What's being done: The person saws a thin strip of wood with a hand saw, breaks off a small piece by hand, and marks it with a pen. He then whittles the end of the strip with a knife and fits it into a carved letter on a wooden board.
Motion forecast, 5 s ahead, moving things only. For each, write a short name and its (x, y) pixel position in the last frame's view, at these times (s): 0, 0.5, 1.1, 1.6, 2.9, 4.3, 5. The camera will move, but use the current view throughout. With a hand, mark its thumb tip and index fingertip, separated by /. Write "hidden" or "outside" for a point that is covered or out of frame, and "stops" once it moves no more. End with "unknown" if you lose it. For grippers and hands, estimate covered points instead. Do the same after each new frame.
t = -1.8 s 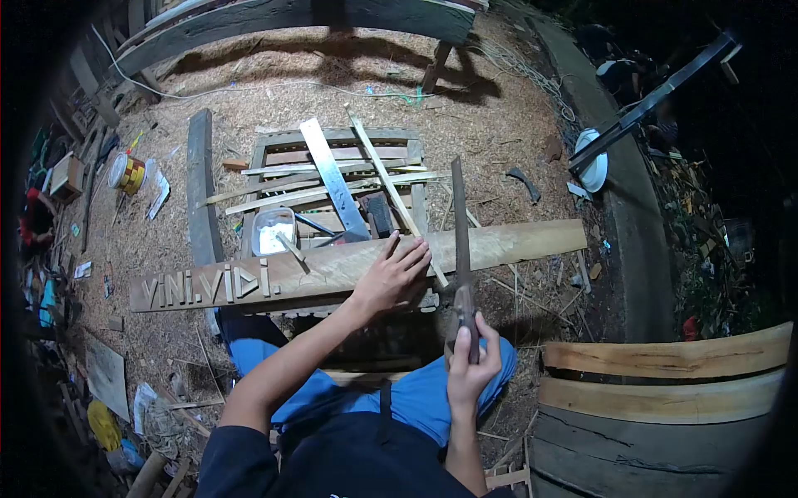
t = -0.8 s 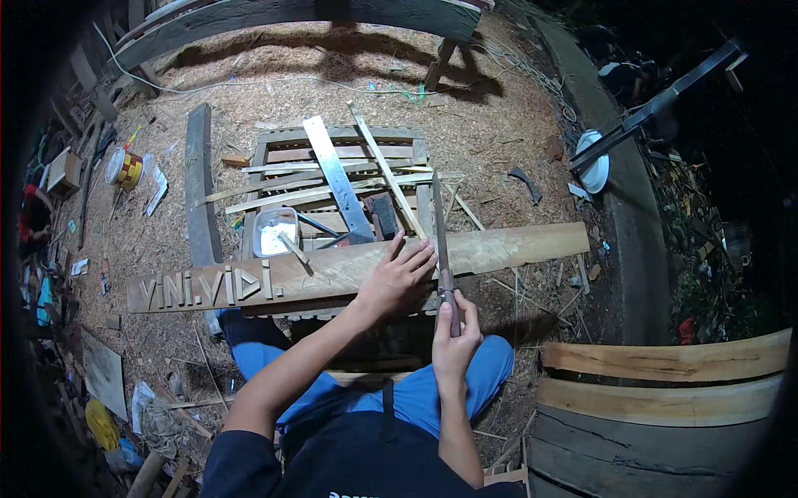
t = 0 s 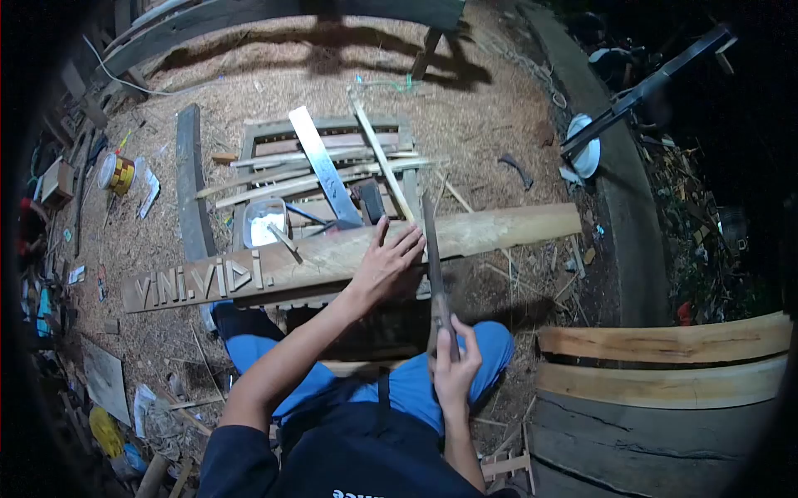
hand saw with brown handle: (435, 274) (437, 248) (432, 242) (429, 238) (455, 245) (427, 213) (392, 219)
thin pale wood strip: (390, 178) (390, 184) (385, 174) (383, 172) (388, 185) (304, 233) (296, 300)
left hand: (408, 268)/(422, 238) (416, 269)/(423, 236) (414, 269)/(423, 237) (414, 267)/(423, 236) (421, 265)/(429, 236) (393, 266)/(405, 253) (390, 285)/(395, 275)
right hand: (443, 330)/(448, 319) (442, 292)/(448, 281) (435, 285)/(442, 273) (435, 285)/(442, 274) (459, 301)/(471, 285) (436, 270)/(448, 246) (441, 276)/(451, 254)

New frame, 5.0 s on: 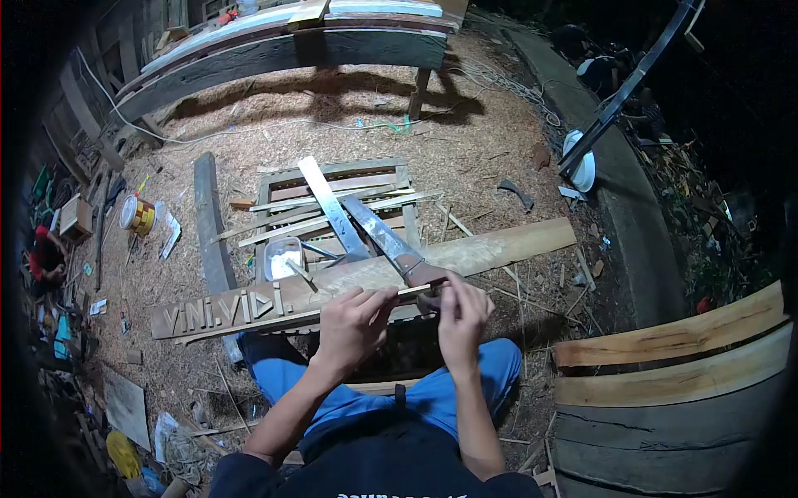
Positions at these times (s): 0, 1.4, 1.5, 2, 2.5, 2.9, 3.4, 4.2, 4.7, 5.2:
thin pale wood strip: (312, 315) (238, 334) (238, 340) (240, 356) (241, 359) (247, 360) (238, 350) (262, 378) (263, 375) (252, 365)
left hand: (390, 301)/(393, 291) (330, 333)/(322, 316) (326, 332)/(317, 319) (324, 335)/(311, 332) (324, 330)/(310, 332) (332, 331)/(319, 330) (327, 346)/(325, 326) (344, 356)/(325, 352) (345, 353)/(328, 344) (318, 347)/(305, 335)
right hand: (436, 292)/(443, 273) (358, 322)/(358, 311) (359, 322)/(359, 311) (357, 321)/(353, 314) (356, 320)/(352, 308) (375, 318)/(362, 305) (357, 344)/(360, 328) (373, 338)/(367, 333) (373, 337)/(364, 330) (332, 331)/(330, 322)

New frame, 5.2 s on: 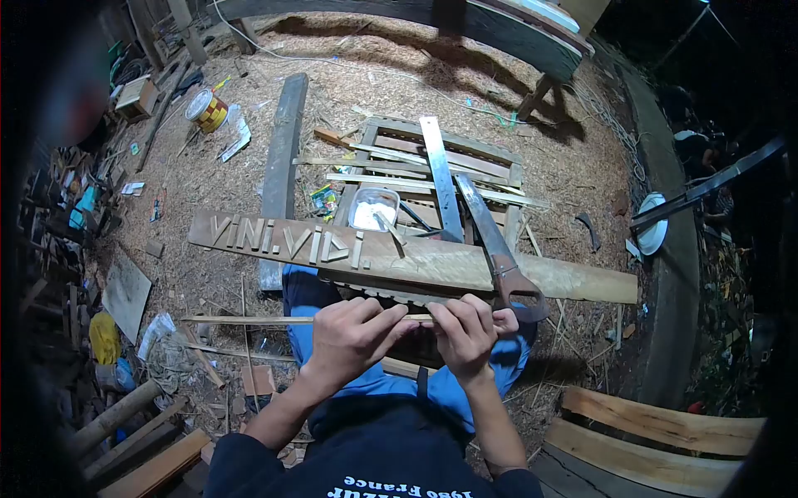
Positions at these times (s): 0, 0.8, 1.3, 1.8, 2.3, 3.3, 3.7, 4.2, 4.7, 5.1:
thin pale wood strip: (322, 320) (308, 270) (326, 269) (344, 299) (360, 332) (361, 362) (338, 350) (350, 344) (339, 325) (325, 314)
long black pen: (415, 217) (414, 216) (442, 212) (484, 255) (505, 283) (516, 270) (476, 283) (479, 292) (513, 296) hidden
left hand: (411, 325)/(401, 308) (371, 243)/(367, 231) (386, 236)/(382, 225) (413, 261)/(413, 250) (441, 301)/(439, 286) (444, 339)/(450, 314) (442, 343)/(441, 323) (429, 340)/(443, 322) (413, 333)/(437, 311) (413, 333)/(429, 317)
right hand: (427, 312)/(431, 302) (423, 221)/(430, 219) (436, 204)/(442, 209) (482, 239)/(473, 233) (474, 290)/(494, 260) (477, 316)/(498, 294) (473, 318)/(482, 301) (487, 323)/(492, 308) (493, 310)/(510, 295) (468, 330)/(471, 313)

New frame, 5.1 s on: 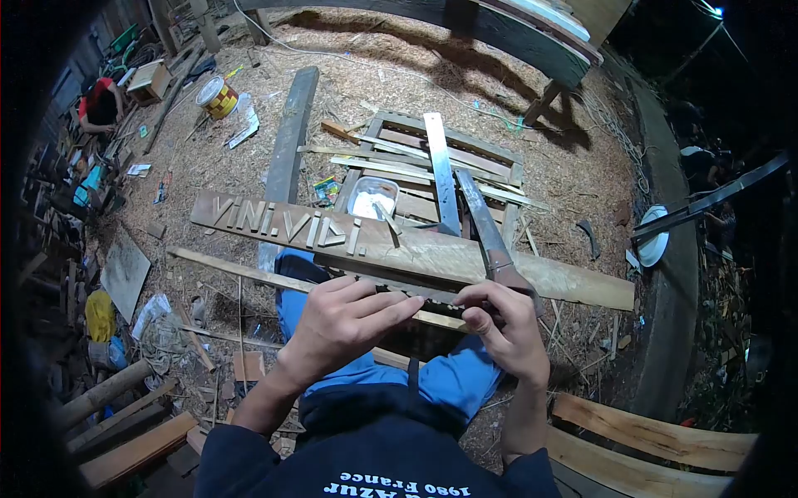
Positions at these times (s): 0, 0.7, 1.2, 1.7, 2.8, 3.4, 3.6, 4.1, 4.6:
thin pale wood strip: (314, 289) (300, 297) (304, 298) (316, 308) (331, 311) (312, 298) (311, 292) (318, 298) (309, 294)
long black pen: hidden hidden hidden hidden (499, 300) (489, 320) (473, 332) (501, 260) (464, 258)
left hand: (401, 315)/(417, 299) (373, 322)/(405, 306) (379, 317)/(405, 305) (375, 322)/(399, 306) (399, 311)/(402, 290) (395, 296)/(399, 273) (398, 297)/(406, 272) (412, 302)/(391, 299) (406, 312)/(380, 308)
right hand: (456, 314)/(460, 299) (426, 346)/(429, 332) (426, 331)/(425, 336) (434, 341)/(432, 351) (472, 295)/(484, 275) (494, 302)/(479, 274) (477, 300)/(463, 275) (459, 274)/(439, 281) (431, 278)/(424, 278)

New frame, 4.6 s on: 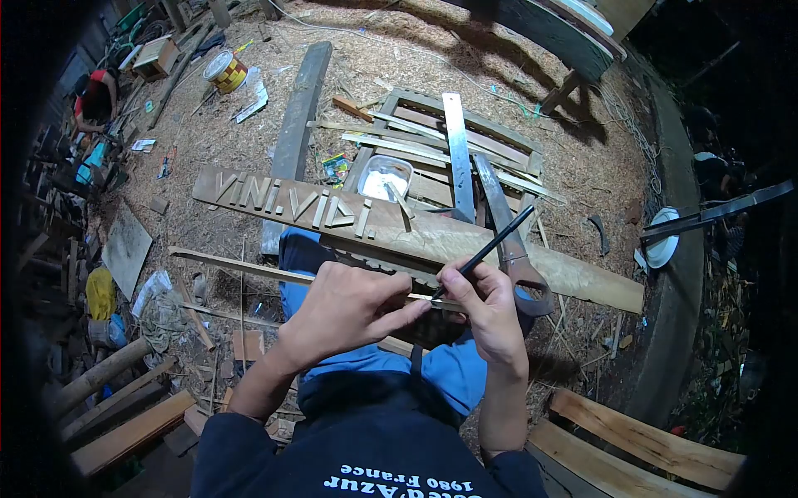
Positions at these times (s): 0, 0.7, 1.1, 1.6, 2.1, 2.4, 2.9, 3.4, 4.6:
thin pale wood strip: (314, 281) (302, 274) (302, 273) (300, 274) (297, 280) (297, 282) (301, 283) (307, 281) (338, 313)
long black pen: (484, 251) (500, 258) (503, 261) (518, 278) (526, 299) (528, 307) (533, 310) (561, 320) (497, 318)
left hand: (419, 305)/(390, 300) (422, 318)/(394, 309) (414, 323)/(403, 310) (422, 331)/(406, 307) (418, 335)/(410, 310) (418, 337)/(410, 313) unknown
right hand: (448, 271)/(439, 270) (445, 287)/(442, 285) (444, 293)/(442, 291) (448, 307)/(447, 305) (436, 324)/(440, 318) (434, 326)/(442, 322) (439, 326)/(447, 322) (471, 317)/(478, 316) (448, 288)/(454, 274)

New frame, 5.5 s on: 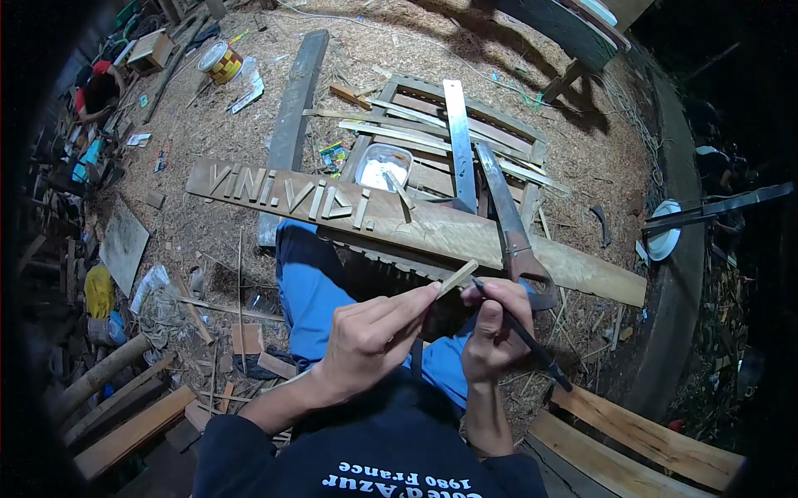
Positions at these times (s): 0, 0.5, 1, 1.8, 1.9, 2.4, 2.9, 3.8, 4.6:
long black pen: (521, 334) (509, 349) (515, 341) (509, 342) (509, 341) (506, 340) (503, 340) stops
left hand: (418, 318)/(437, 288) (404, 317)/(430, 284) (415, 318)/(431, 286) (423, 310)/(430, 281) (422, 312)/(428, 281) stops
right hand: (481, 304)/(485, 283) (462, 326)/(471, 305) (454, 307)/(466, 295) (452, 304)/(467, 289) (450, 303)/(465, 288) (447, 299)/(464, 287) (443, 296)/(457, 287) (440, 294)/(455, 285) (440, 288)/(452, 279)

